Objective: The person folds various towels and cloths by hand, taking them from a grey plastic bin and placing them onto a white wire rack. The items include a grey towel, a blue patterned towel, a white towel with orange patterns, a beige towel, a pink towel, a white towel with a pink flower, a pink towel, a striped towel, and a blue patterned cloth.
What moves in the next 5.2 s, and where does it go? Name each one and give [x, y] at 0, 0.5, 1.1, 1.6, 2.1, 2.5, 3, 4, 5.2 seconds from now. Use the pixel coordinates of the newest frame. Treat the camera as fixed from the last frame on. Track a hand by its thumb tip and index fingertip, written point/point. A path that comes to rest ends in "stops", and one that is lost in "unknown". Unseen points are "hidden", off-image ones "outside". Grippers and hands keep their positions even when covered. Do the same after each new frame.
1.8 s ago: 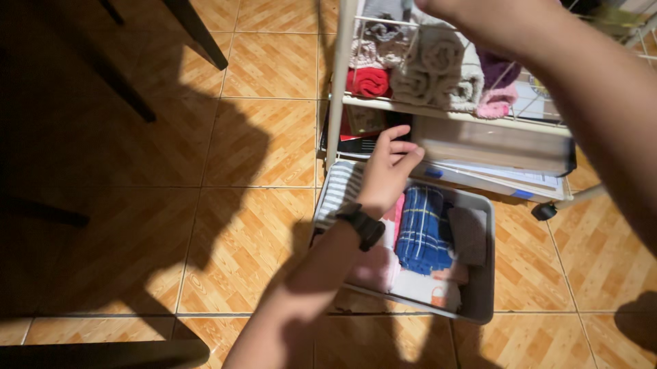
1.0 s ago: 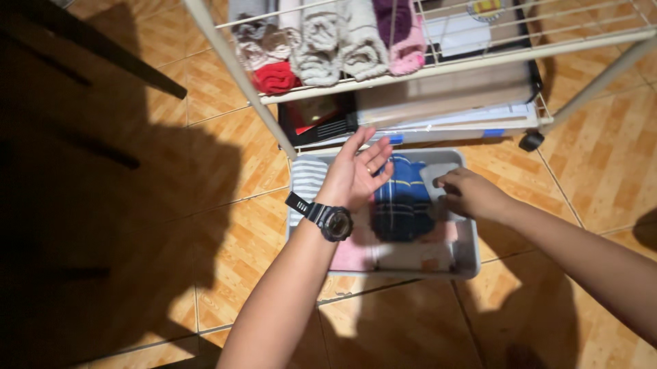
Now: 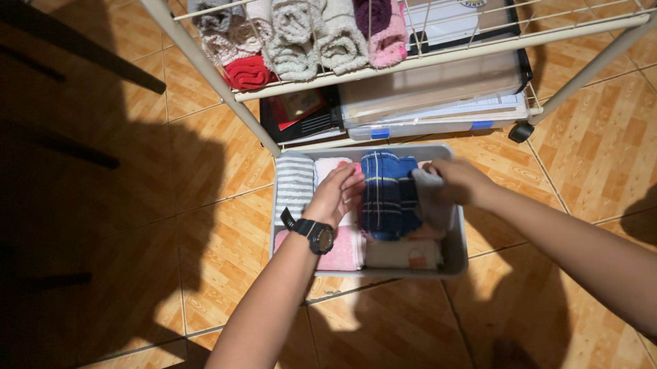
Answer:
grey towel: [432, 198] [408, 158] [395, 165] [389, 174] [396, 171] [389, 181] [394, 175] [313, 147] outside
left hand: [347, 168]/[352, 165] [405, 188]/[381, 140] [374, 158]/[370, 136] [356, 152]/[368, 145] [397, 178]/[379, 151] [381, 160]/[387, 158] [397, 181]/[390, 175] [322, 137]/[336, 115] [270, 115]/[280, 102]
right hand: [433, 196]/[425, 170] [419, 173]/[423, 131] [413, 184]/[410, 145] [417, 175]/[409, 149] [422, 166]/[407, 170] [409, 203]/[407, 135] [404, 189]/[397, 139] [367, 158]/[362, 120] outside

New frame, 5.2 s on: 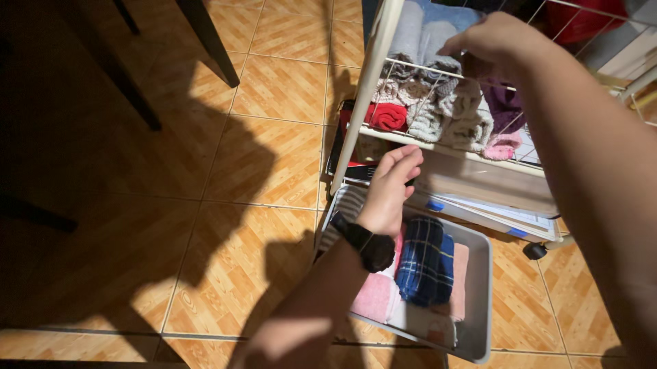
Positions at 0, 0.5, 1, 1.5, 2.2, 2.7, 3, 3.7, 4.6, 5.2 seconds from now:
blue plaid towel: [425, 260] [425, 260] [429, 265] [432, 265] [490, 256] [525, 244] [504, 260] [549, 318] [575, 253] [601, 214]
left hand: [415, 156]/[416, 149] [408, 161]/[408, 155] [397, 214]/[396, 212] [426, 248]/[423, 243] [521, 289]/[503, 227] [510, 226]/[502, 184] [482, 219]/[476, 214] outside/[562, 284] [604, 303]/[562, 223] [579, 264]/[584, 225]
right hand: [445, 49]/[455, 55] [487, 50]/[494, 63] [438, 246]/[442, 236] [440, 278]/[449, 243] [472, 277]/[495, 232] [482, 282]/[491, 242] [487, 294]/[485, 253] [501, 287]/[518, 215] [576, 264]/[554, 231] [638, 234]/[629, 174]

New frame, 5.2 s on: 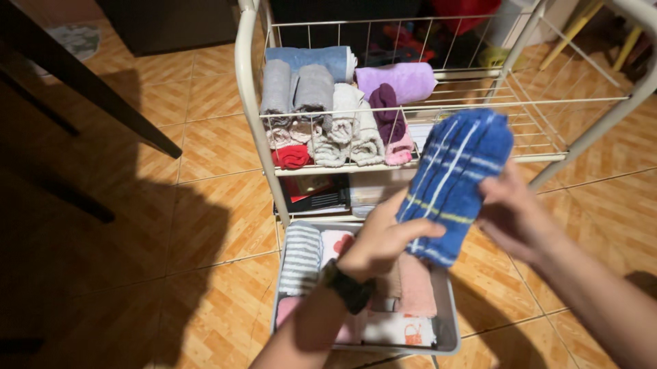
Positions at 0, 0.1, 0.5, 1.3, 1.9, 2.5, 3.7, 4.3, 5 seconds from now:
blue plaid towel: [455, 184] [464, 177] [445, 152] [421, 119] [428, 143] stops
white towel with orange patterns: [398, 330] [398, 330] [398, 330] [398, 330] [398, 330] [398, 330] [414, 315] [393, 254] [397, 266]
left hand: [443, 234]/[449, 197] [456, 222]/[453, 181] [386, 188]/[369, 168] [380, 196]/[363, 178] [378, 200]/[362, 182] [344, 228]/[331, 215] [348, 229]/[358, 231] [337, 218]/[382, 230] [375, 233]/[382, 237]
right hand: [480, 195]/[476, 143] [461, 183]/[467, 138] unknown

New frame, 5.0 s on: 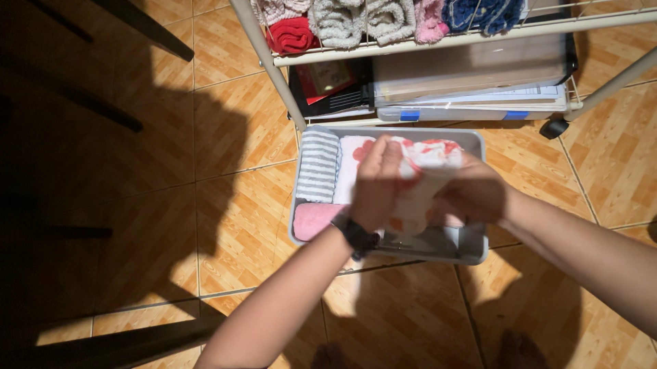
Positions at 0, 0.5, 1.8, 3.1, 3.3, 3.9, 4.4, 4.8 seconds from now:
white towel with orange patterns: [423, 179] [420, 157] [422, 137] [445, 120] [454, 117] outside outside outside
left hand: [395, 142]/[407, 146] [438, 152]/[412, 121] [397, 145]/[399, 131] [444, 152]/[420, 128] [442, 150]/[422, 129] [412, 112]/[414, 100] [390, 111]/[395, 104] [378, 126]/[376, 117]
right hand: [435, 172]/[415, 158] [434, 163]/[420, 128] [468, 121]/[456, 109] [481, 144]/[465, 95] [465, 158]/[470, 87] outside outside outside

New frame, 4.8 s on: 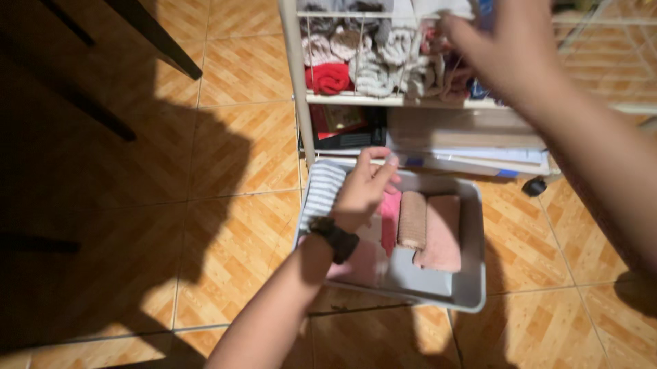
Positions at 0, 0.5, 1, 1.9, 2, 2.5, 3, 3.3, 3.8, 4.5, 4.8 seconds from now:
pale pink towel: [441, 234] [437, 226] [427, 227] [463, 217] [464, 213] [505, 207] [555, 137] outside outside [506, 37] [506, 37]
left hand: [395, 161]/[390, 153] [385, 185]/[379, 180] [387, 196]/[381, 189] [475, 222]/[456, 185] [483, 225]/[456, 186] [501, 233]/[529, 220] [514, 203]/[486, 146] [460, 162]/[448, 133] [419, 150]/[418, 135] [410, 160]/[409, 146] [396, 173]/[394, 159]
right hand: [451, 36]/[470, 11] [424, 234]/[431, 207] [412, 231]/[411, 207] [479, 223]/[442, 199] [484, 212]/[444, 196] [528, 195]/[467, 206] [570, 132]/[543, 103] outside outside [501, 36]/[498, 27] [449, 182]/[446, 171]

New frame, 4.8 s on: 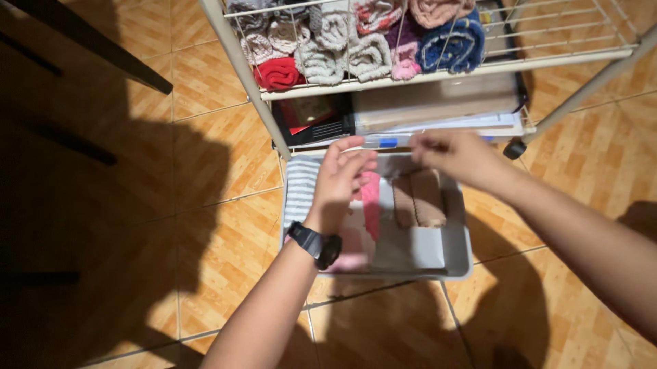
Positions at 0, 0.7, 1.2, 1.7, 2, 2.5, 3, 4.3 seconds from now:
beige ribbed towel: [419, 199] [407, 203] [419, 182] [412, 176] [429, 150] [435, 140] [453, 168] [512, 140]
left hand: [362, 155]/[360, 142] [351, 167]/[350, 157] [405, 198]/[410, 188] [409, 177]/[418, 163] [422, 170]/[416, 145] [448, 175]/[438, 145] [485, 203]/[457, 163] [506, 159]/[487, 146]
right hand: [418, 156]/[416, 145] [404, 211]/[404, 177] [418, 199]/[429, 151] [426, 186]/[422, 154] [424, 198]/[416, 170] [461, 174]/[441, 138] [490, 126]/[449, 121] [487, 122]/[496, 106]

